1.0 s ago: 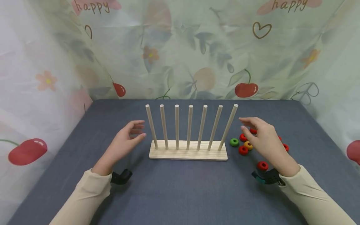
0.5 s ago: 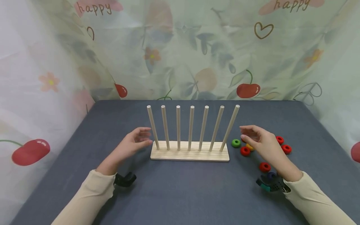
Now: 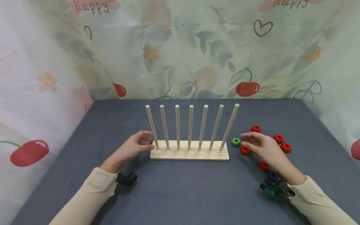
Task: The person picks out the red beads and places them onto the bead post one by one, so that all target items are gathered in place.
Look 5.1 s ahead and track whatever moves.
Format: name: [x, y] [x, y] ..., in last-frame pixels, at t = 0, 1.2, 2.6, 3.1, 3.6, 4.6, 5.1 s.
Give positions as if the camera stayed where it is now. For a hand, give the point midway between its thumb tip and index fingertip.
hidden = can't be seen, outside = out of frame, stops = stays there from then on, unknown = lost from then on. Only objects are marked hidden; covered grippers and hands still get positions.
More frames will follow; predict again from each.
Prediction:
red wooden bead: [245, 150] [245, 150] [243, 154] [243, 153] [244, 153] [256, 125] [258, 116]
left hand: [155, 138] [158, 146] [157, 149] stops
right hand: [239, 139] [238, 146] [239, 152] [238, 152] [238, 152] [250, 125] [253, 116]

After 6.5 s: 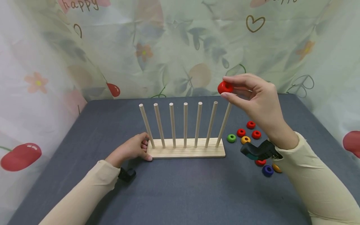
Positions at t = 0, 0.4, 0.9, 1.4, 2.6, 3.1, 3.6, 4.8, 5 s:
red wooden bead: [226, 88] [223, 90] [221, 94] [219, 97] [216, 102] [216, 103] [207, 145] stops
right hand: [223, 89] [221, 91] [218, 95] [216, 98] [214, 103] [214, 104] [213, 105] [224, 99] [232, 99]

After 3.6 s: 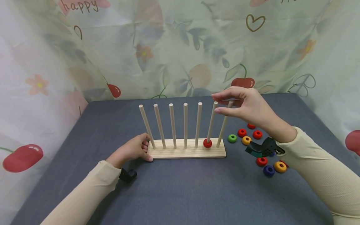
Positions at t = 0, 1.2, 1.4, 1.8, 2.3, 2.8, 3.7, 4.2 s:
right hand: [213, 105] [224, 99] [232, 99] [248, 103] [258, 119] [254, 137] [249, 157] [251, 160]

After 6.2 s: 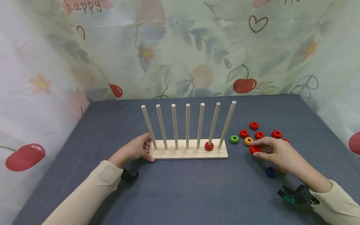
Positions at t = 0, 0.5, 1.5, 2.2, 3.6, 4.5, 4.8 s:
red wooden bead: [255, 150] [252, 143] [255, 128] [253, 117] [235, 95] [223, 97] [222, 99]
right hand: [248, 149] [246, 142] [248, 127] [248, 119] [232, 97] [219, 99] [217, 100]

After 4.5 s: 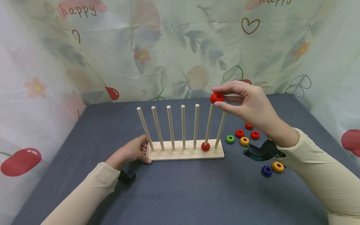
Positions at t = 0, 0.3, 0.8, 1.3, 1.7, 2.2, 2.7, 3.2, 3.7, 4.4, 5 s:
red wooden bead: [217, 98] [216, 100] [214, 102] [214, 103] [214, 103] [206, 144] stops
right hand: [213, 99] [211, 101] [211, 104] [212, 105] [211, 105] [211, 106] [211, 106] [211, 106] [211, 105] [221, 95] [229, 93]

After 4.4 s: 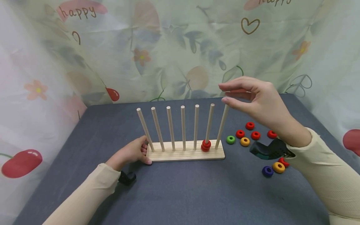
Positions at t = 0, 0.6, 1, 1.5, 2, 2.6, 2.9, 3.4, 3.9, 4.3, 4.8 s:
right hand: [221, 96] [228, 94] [234, 96] [238, 102] [236, 111] [233, 122] [232, 127] [232, 132] stops

